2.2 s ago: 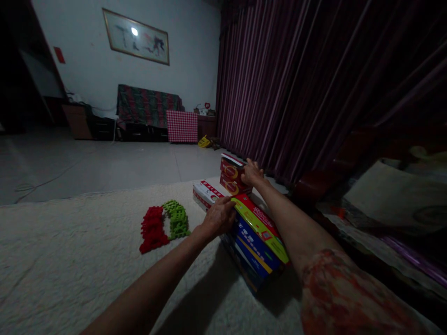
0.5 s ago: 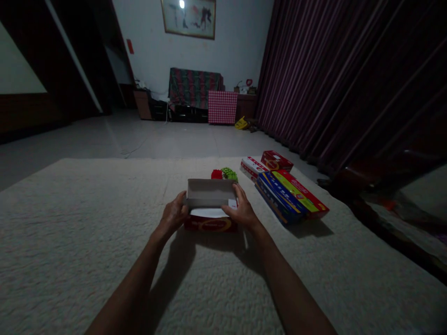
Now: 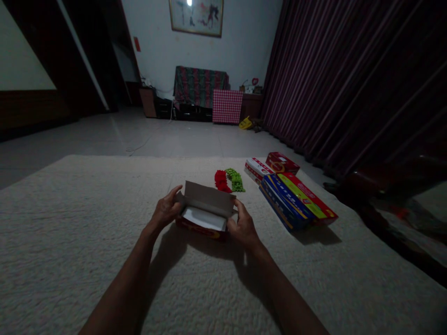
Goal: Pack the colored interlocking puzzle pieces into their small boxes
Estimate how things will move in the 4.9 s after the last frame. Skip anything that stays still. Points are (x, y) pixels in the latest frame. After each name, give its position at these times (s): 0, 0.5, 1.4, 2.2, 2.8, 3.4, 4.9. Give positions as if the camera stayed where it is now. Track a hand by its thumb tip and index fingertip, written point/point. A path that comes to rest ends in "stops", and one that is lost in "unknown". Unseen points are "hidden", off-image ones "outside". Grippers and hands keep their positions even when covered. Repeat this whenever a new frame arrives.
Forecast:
small red cardboard box with white interior: (206, 214) (200, 207) (201, 220) (206, 226) stops
left hand: (177, 204)/(180, 187) (171, 206)/(184, 191) (178, 207)/(185, 205) (207, 177)/(208, 175) (220, 169)/(221, 168) (220, 173)/(220, 170) (222, 176)/(219, 174)
right hand: (230, 219)/(230, 198) (229, 212)/(224, 192) (227, 214)/(223, 209) (227, 191)/(224, 183) (227, 193)/(224, 182) (225, 191)/(226, 179) (221, 190)/(223, 179)

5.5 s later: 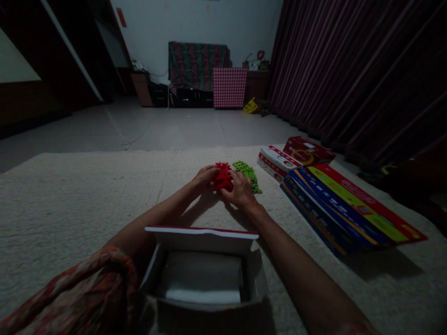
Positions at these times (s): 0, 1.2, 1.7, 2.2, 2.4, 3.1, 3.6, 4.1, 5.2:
stack of red puzzle pieces: (223, 177) (147, 256) (151, 267) (159, 260) (148, 255) (126, 260) (109, 234) (129, 211) (158, 210)
small bunch of red puzzle pieces: hidden hidden hidden hidden hidden hidden (169, 273) (196, 234) (177, 274)
left hand: (222, 170)/(221, 168) (133, 237)/(134, 218) (144, 271)/(148, 241) (149, 259)/(147, 231) (140, 258)/(136, 224) (132, 242)/(133, 226) (114, 224)/(117, 214) (129, 203)/(135, 196) (162, 202)/(162, 198)
right hand: (223, 187)/(226, 172) (146, 307)/(167, 235) (164, 313)/(175, 261) (174, 294)/(174, 255) (168, 291)/(162, 253) (166, 293)/(139, 273) (176, 286)/(164, 249) (189, 232)/(195, 203) (186, 280)/(169, 265)

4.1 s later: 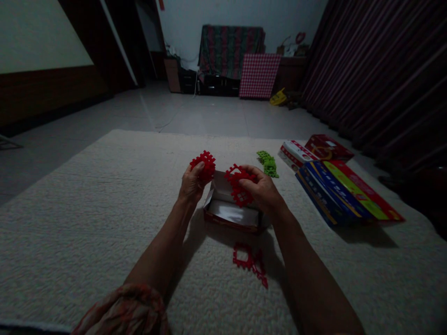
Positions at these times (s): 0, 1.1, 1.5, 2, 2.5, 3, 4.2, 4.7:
stack of red puzzle pieces: (204, 167) (212, 172) (213, 173) stops
small bunch of red puzzle pieces: (239, 184) (222, 206) (221, 205) (218, 208) stops
left hand: (205, 162)/(203, 160) (215, 167)/(213, 166) (216, 168)/(213, 167) (217, 168)/(214, 168) (217, 168)/(214, 168) (217, 168)/(214, 168) (216, 166)/(216, 167) (218, 170)/(218, 169)
right hand: (238, 180)/(238, 169) (228, 210)/(217, 203) (228, 210)/(223, 206) (224, 208)/(216, 205) (230, 215)/(220, 215) (222, 215)/(214, 219) (235, 215)/(223, 216) (232, 219)/(221, 220)

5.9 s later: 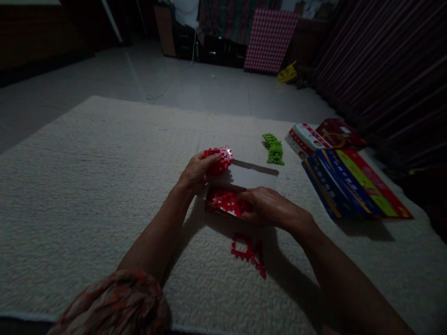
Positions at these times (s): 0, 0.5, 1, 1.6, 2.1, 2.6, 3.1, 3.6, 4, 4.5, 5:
right hand: (246, 213)/(245, 212) (249, 209)/(245, 209) (243, 171)/(241, 168) (232, 161)/(234, 156) (231, 198)/(227, 199) (221, 202)/(225, 205) (235, 165)/(231, 163) (234, 158)/(232, 152) (232, 165)/(227, 158) (238, 206)/(230, 200) (234, 206)/(229, 198)

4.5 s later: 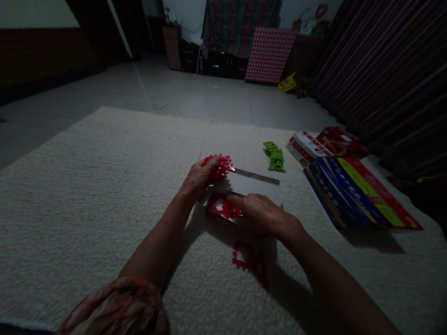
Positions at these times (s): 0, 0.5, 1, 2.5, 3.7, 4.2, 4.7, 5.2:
stack of red puzzle pieces: (219, 167) (219, 168) (220, 167) (218, 168) (222, 170) (220, 176) stops
left hand: (221, 156)/(222, 162) (221, 156)/(221, 162) (222, 156)/(222, 162) (223, 156)/(223, 163) (228, 163)/(225, 164) (225, 172)/(219, 170) unknown
right hand: (239, 214)/(231, 208) (235, 213)/(230, 205) (224, 211)/(226, 205) (227, 209)/(221, 201) (243, 199)/(235, 184) (239, 236)/(236, 228) (244, 222)/(236, 214) (248, 260)/(252, 253)

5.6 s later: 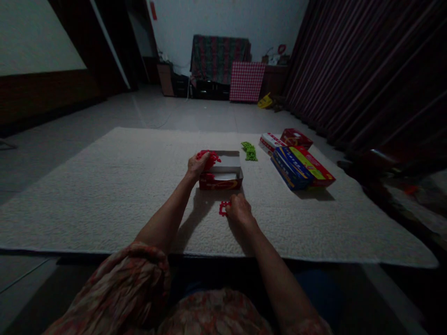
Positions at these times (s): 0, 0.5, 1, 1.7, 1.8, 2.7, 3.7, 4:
red square and triangle puzzle piece pair: (225, 208) (234, 166) (222, 154) hidden hidden hidden hidden hidden
right hand: (230, 205)/(230, 203) (231, 161)/(230, 161) (224, 149)/(225, 149) (220, 152)/(218, 150) (220, 153)/(218, 151) (221, 156)/(220, 152) (220, 148)/(222, 149) (220, 148)/(221, 148)

